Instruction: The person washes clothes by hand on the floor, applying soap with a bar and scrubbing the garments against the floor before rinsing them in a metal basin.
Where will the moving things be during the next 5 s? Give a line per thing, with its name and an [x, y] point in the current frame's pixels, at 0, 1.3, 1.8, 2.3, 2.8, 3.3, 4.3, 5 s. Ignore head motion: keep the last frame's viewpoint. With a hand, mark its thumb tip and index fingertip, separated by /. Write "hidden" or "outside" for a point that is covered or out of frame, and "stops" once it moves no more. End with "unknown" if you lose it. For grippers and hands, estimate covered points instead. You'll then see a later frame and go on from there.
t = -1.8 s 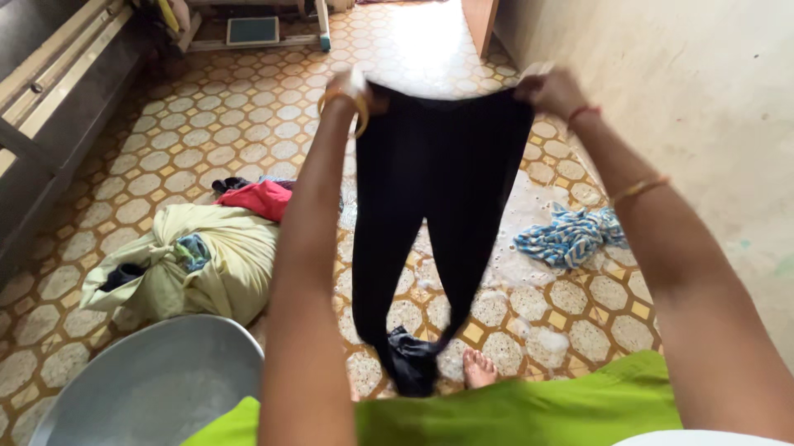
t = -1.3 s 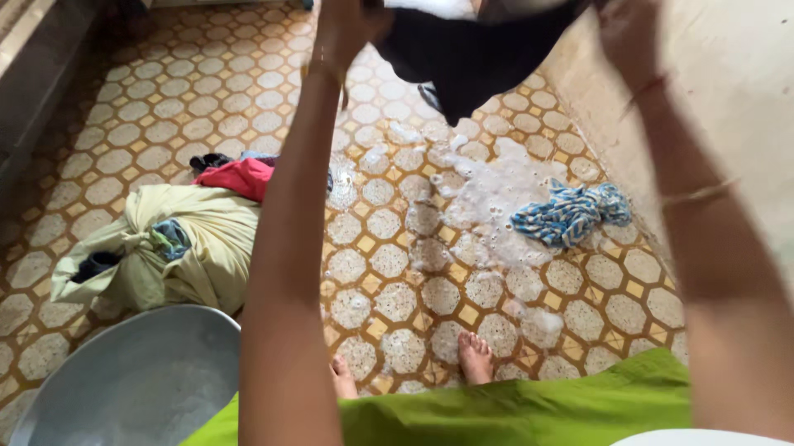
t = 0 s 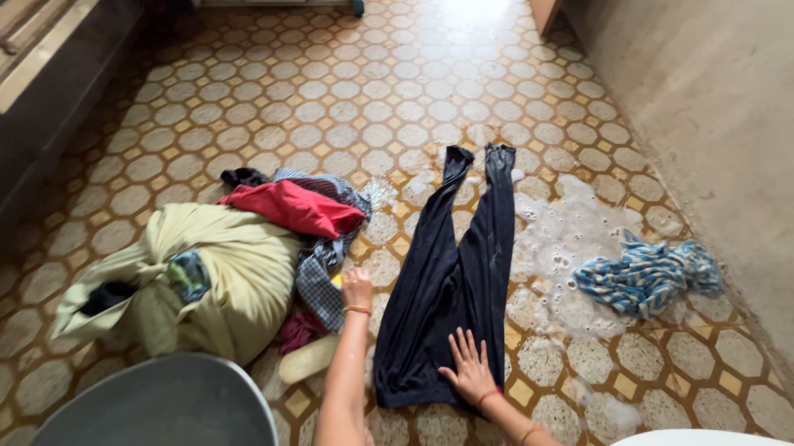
yellow soap bar: [339, 281] [445, 315] stops
large metal basin: [161, 415] [161, 415] [161, 415] [161, 415] [161, 415] [161, 415] [208, 433] [272, 330]
pale green cloth bundle: [192, 282] [192, 282] [192, 279] [217, 249] [257, 190] [231, 200] stops
red garment: [298, 207] [298, 207] [298, 207] [300, 183] [306, 128] [284, 142] stops
blue checkered garment: [323, 273] [323, 273] [323, 273] [338, 263] [353, 189] [329, 190] stops
pink and orange cloth wad: [300, 330] [300, 330] [300, 330] [300, 330] [339, 282] [341, 227] stops
small black cloth: [242, 178] [242, 178] [242, 178] [246, 166] [247, 132] [220, 145] stops
left hand: [363, 270]/[359, 264] [270, 317]/[266, 312] [240, 291]/[220, 338] [273, 245]/[269, 261] [310, 198]/[304, 205] [224, 341]/[217, 321] outside [163, 331]/[161, 351]
right hand: [438, 363]/[451, 327] [438, 392]/[449, 363] [408, 349]/[409, 329] [402, 326]/[396, 312] [341, 314]/[325, 312] [319, 320]/[318, 304] [311, 362]/[308, 346] [361, 282]/[364, 278]

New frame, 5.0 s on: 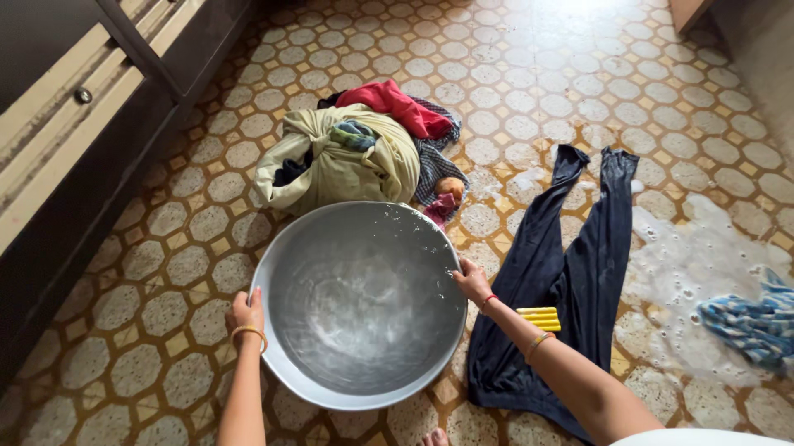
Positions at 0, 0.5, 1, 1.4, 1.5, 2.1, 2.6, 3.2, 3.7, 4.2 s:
black leggings: [561, 282] [561, 282] [561, 282] [561, 282] [561, 282] [561, 282] [543, 298] [543, 298] [547, 298] [545, 282]
yellow soap bar: [538, 320] [538, 320] [538, 320] [538, 320] [538, 320] [529, 322] [535, 381] [565, 320] [501, 335] [560, 302]
large metal basin: [360, 305] [348, 298] [342, 304] stops
left hand: [258, 286]/[252, 305] [287, 287]/[270, 281] [531, 276]/[522, 278] [474, 229]/[459, 219] [436, 265]/[421, 257] [506, 333]/[503, 340] [525, 441]/[549, 426] outside/[547, 433] outside/[549, 436] [549, 371]/[550, 350]
right hand: [452, 271]/[455, 267] [499, 258]/[499, 254] [574, 295]/[554, 294] [585, 316]/[581, 310] [581, 354]/[589, 344] [516, 344]/[515, 326] [530, 389]/[528, 379] [558, 325]/[565, 315] [511, 346]/[514, 330] [551, 311]/[556, 287]

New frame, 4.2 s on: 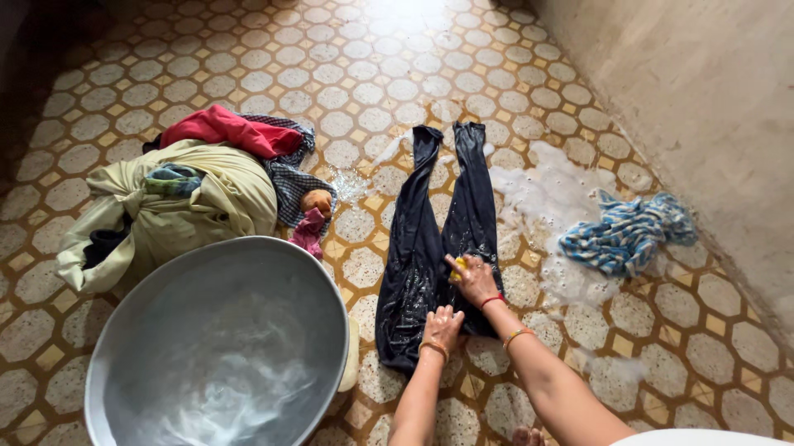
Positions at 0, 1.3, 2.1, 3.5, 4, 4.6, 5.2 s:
black leggings: [440, 254] [438, 344] [438, 344] [438, 331] [444, 336] [443, 354] [445, 352]
yellow soap bar: [458, 268] [449, 329] [446, 343] [430, 266] [447, 286] [420, 341] [427, 246]
left hand: [465, 337]/[460, 317] [407, 330]/[418, 341] [428, 322]/[429, 325] [468, 414]/[454, 415] [477, 350]/[461, 331] [473, 407]/[454, 402] [475, 404]/[458, 398]
right hand: [449, 280]/[446, 256] [443, 351]/[435, 329] [438, 358]/[433, 338] [422, 270]/[423, 257] [447, 298]/[438, 289] [421, 334]/[411, 325] [420, 250]/[428, 236]

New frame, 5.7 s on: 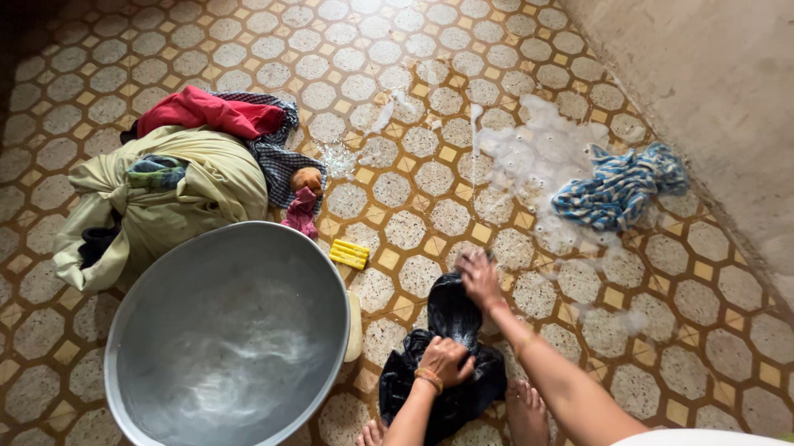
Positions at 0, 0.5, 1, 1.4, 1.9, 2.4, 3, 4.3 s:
black leggings: [447, 359] [443, 359] [443, 348] [437, 360] [439, 367] [441, 352] [435, 250] [440, 255]
left hand: [472, 356]/[460, 352] [433, 279]/[433, 275] [437, 283]/[431, 288] [443, 341]/[433, 326] [445, 350]/[435, 333] [438, 306]/[436, 291] [425, 306]/[403, 284] [425, 314]/[407, 293]
right hand: [456, 267]/[453, 255] [438, 273]/[440, 269] [435, 286]/[441, 283] [451, 332]/[443, 314] [442, 348]/[442, 318] [463, 311]/[452, 286] [453, 304]/[466, 274] [461, 281]/[483, 256]

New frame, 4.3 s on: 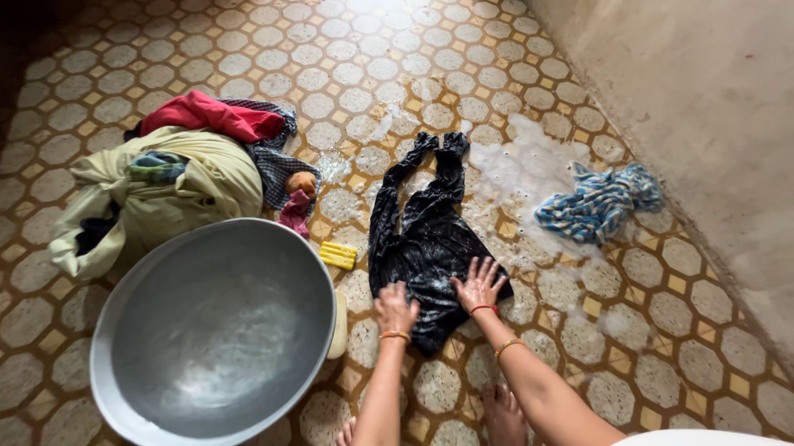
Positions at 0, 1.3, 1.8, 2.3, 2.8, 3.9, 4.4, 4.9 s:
black leggings: [431, 248] [442, 241] [442, 241] [436, 234] [427, 245] [439, 232] stops
cream scrub brush: [340, 326] [450, 276] [453, 264] [442, 268] [447, 202] [422, 314] [422, 325] [452, 220]
left hand: [414, 303]/[399, 283] [279, 260]/[282, 258] [388, 246]/[404, 258] [445, 318]/[442, 297] [467, 359]/[458, 317] [470, 373]/[467, 327] [470, 373]/[476, 336] [460, 328]/[460, 316]
right hand: [449, 272]/[471, 249] [440, 297]/[467, 264] [436, 255]/[426, 256] [433, 283]/[447, 248] [432, 212]/[436, 189] [412, 314]/[398, 303] [404, 322]/[393, 313] [441, 232]/[449, 209]

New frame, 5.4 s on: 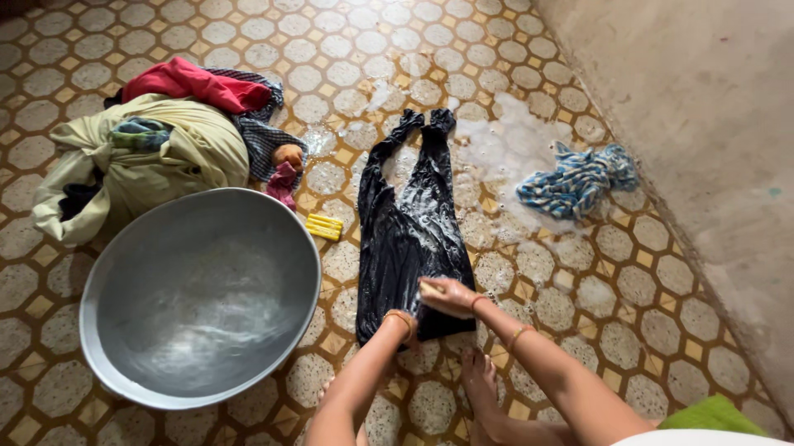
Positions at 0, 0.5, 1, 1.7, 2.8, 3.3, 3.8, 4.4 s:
black leggings: [412, 235] [417, 238] [420, 232] [413, 241] [417, 243] [419, 238] [420, 262] [422, 253]
cream scrub brush: [433, 290] [437, 283] [429, 257] [424, 178] [431, 169] [430, 254] [439, 285] [425, 270]
left hand: [417, 329]/[411, 326] [460, 370]/[473, 337] [460, 352]/[474, 329] [443, 342]/[449, 310] [420, 360]/[438, 324] [446, 339]/[430, 329] [442, 337]/[442, 322] [443, 345]/[450, 314]
right hand: [422, 297]/[421, 274] [431, 300]/[423, 287] [420, 244]/[420, 230] [408, 192]/[412, 172] [415, 184]/[421, 163] [419, 271]/[418, 246] [417, 306]/[406, 289] [406, 263]/[402, 253]

